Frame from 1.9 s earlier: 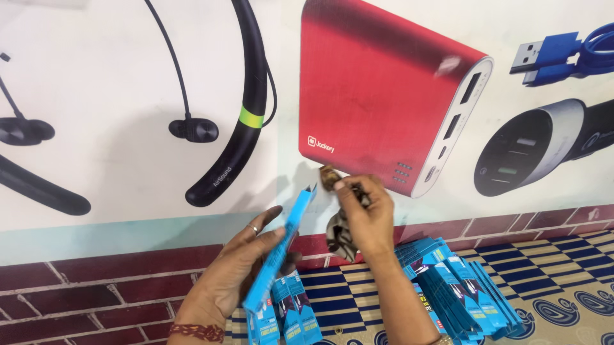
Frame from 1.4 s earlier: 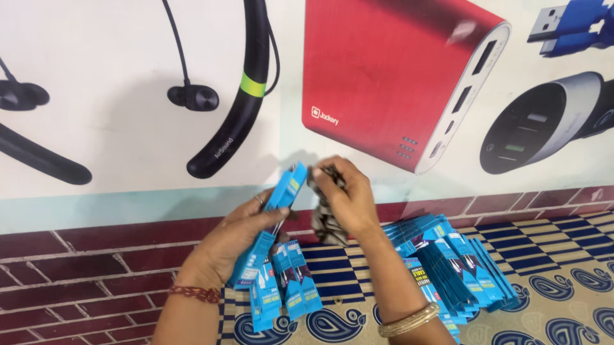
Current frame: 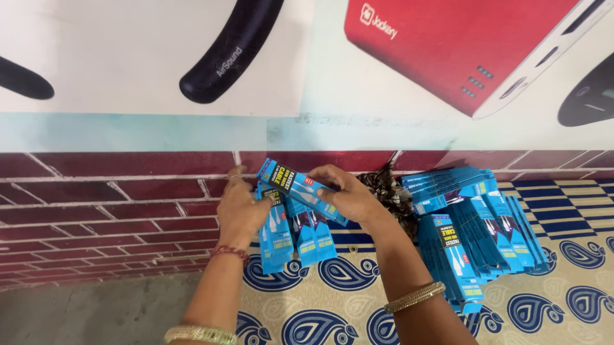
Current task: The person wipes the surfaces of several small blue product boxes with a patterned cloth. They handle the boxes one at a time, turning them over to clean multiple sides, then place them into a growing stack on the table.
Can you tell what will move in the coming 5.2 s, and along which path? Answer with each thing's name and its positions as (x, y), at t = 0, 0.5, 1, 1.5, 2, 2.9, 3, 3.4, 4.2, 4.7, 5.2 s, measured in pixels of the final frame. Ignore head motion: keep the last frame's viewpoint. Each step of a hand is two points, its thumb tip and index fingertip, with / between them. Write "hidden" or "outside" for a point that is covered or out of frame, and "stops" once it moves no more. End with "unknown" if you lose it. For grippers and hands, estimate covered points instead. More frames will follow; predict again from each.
blue cable box: (301, 192) (301, 201) (287, 204) (274, 211) (267, 212) (277, 214) (276, 214) (269, 218) (267, 217) hidden hidden
blue cable box: (311, 231) (311, 231) (311, 231) (311, 231) (311, 231) (297, 223) (295, 223) (300, 215) (285, 211) (276, 216) (273, 221)
blue cable box: hidden hidden hidden hidden (292, 193) (292, 193) (292, 193) (292, 193) (292, 193) (292, 193) (301, 213)
left hand: (271, 200)/(239, 168) (288, 220)/(253, 183) (276, 219)/(241, 186) (263, 199)/(255, 192) (258, 202)/(249, 191) (272, 210)/(256, 191) (275, 216)/(255, 193) (267, 217)/(249, 192) (268, 218)/(253, 199) (264, 216)/(251, 196) (269, 210)/(249, 194)
right hand: (316, 194)/(308, 178) (313, 202)/(307, 189) (300, 204)/(294, 191) (283, 217)/(285, 200) (276, 228)/(280, 209) (298, 225)/(301, 199) (294, 225)/(298, 198) (303, 213)/(309, 189) (279, 215)/(271, 195) (279, 213)/(269, 186) (300, 212)/(303, 186)

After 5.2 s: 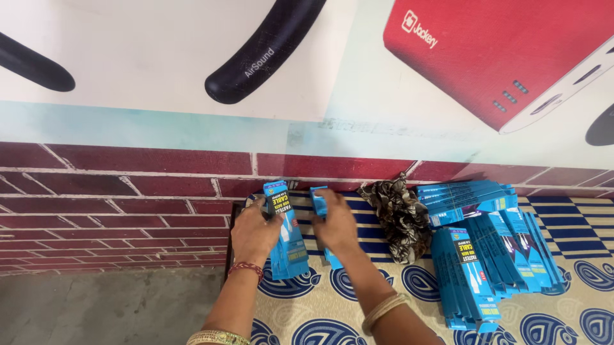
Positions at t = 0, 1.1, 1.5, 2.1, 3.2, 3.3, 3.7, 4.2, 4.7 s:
blue cable box: (327, 226) (288, 219) (287, 216) (294, 226) (305, 249) (302, 248) (296, 238) (284, 228) (287, 239)
thin rubber band: (365, 255) (365, 255) (365, 255) (365, 255) (349, 218) (330, 211) (284, 193) (283, 199) (289, 201)
left hand: (282, 215)/(262, 197) (272, 214)/(258, 197) (270, 203)/(260, 193) (282, 208)/(261, 192) (280, 212)/(268, 181) (278, 212)/(285, 195) (277, 214)/(281, 201) (275, 208)/(272, 196) (278, 203)/(276, 201)
right hand: (313, 219)/(317, 191) (282, 221)/(291, 194) (286, 217)/(291, 192) (331, 227)/(328, 214) (343, 223)/(345, 216) (332, 209)/(333, 201) (286, 196)/(286, 186) (288, 204)/(287, 189) (297, 193)/(301, 184)

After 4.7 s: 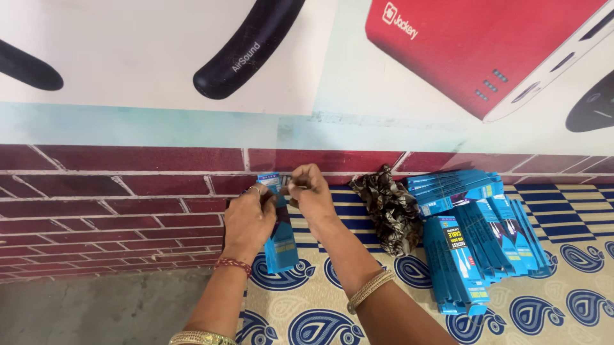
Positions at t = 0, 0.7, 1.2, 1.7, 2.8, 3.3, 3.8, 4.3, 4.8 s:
stack of blue cable boxes: (277, 228) (274, 227) (280, 230) (279, 228) (284, 223) (290, 223) (287, 201) (281, 197) (288, 212)
thin rubber band: (282, 194) (287, 210) (280, 197) (283, 202) (285, 201) (294, 197) (309, 167) hidden hidden
left hand: (272, 197)/(270, 196) (267, 200)/(267, 200) (268, 206)/(271, 196) (273, 211)/(273, 201) (287, 204)/(284, 205) (302, 208)/(285, 210) (309, 204)/(259, 177) (303, 219)/(256, 184) (310, 228)/(262, 175)
right hand: (291, 186)/(293, 178) (301, 196)/(294, 189) (293, 188)/(301, 165) (281, 200)/(290, 194) (290, 196)/(284, 176) (291, 195)/(297, 177) (298, 177)/(309, 150) (283, 205)/(295, 160) (292, 216)/(292, 174)

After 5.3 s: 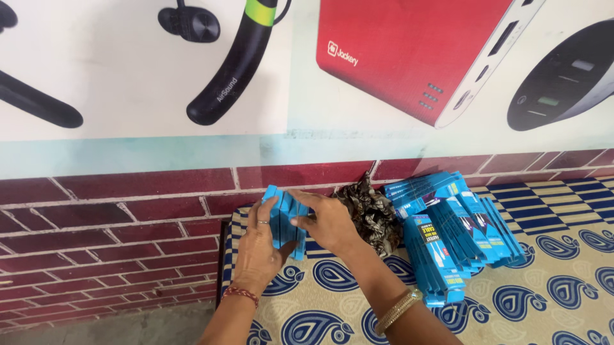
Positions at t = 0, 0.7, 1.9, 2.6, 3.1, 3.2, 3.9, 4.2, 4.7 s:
stack of blue cable boxes: (284, 221) (295, 222) (293, 211) (292, 219) (290, 224) (288, 227) (288, 231) (288, 227) (293, 225)
left hand: (295, 245)/(273, 196) (285, 214)/(281, 199) (309, 230)/(275, 187) (306, 233)/(254, 180) (280, 213)/(291, 175) (267, 210)/(289, 190) (243, 213)/(263, 192) (236, 232)/(256, 210) (241, 240)/(278, 225)
right hand: (293, 225)/(290, 190) (301, 225)/(297, 191) (315, 227)/(293, 178) (314, 222)/(271, 189) (309, 221)/(274, 199) (311, 223)/(279, 202) (311, 233)/(269, 210) (313, 229)/(270, 205) (320, 227)/(277, 200)

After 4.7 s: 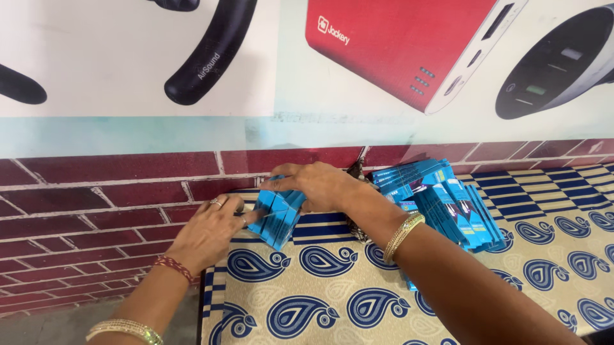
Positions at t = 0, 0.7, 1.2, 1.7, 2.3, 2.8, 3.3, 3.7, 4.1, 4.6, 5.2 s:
stack of blue cable boxes: (277, 213) (276, 212) (278, 204) (255, 207) (253, 209) (267, 213) (272, 220) (269, 214) stops
left hand: (223, 229)/(262, 213) (270, 221)/(257, 183) (290, 223)/(254, 156) (257, 230)/(248, 169) (248, 233)/(233, 168) (251, 229)/(265, 171) (258, 245)/(277, 180) (290, 222)/(270, 177) (286, 218)/(272, 177) (269, 220)/(278, 174) (264, 223)/(261, 198)
right hand: (305, 215)/(260, 187) (302, 211)/(263, 180) (298, 216)/(264, 164) (271, 223)/(258, 161) (263, 234)/(253, 179) (255, 238)/(269, 171) (266, 251)/(281, 189) (256, 251)/(276, 185) (264, 249)/(280, 183) (277, 239)/(284, 173) (278, 219)/(270, 175)

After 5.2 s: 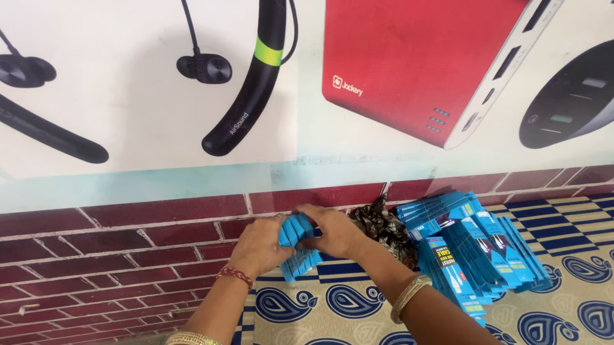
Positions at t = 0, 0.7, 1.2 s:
stack of blue cable boxes: (298, 245) (302, 246) (298, 229)
left hand: (291, 254)/(288, 230) (293, 255)/(295, 219) (296, 213)/(276, 178)
right hand: (304, 250)/(296, 208) (304, 250)/(304, 218) (308, 216)/(313, 177)

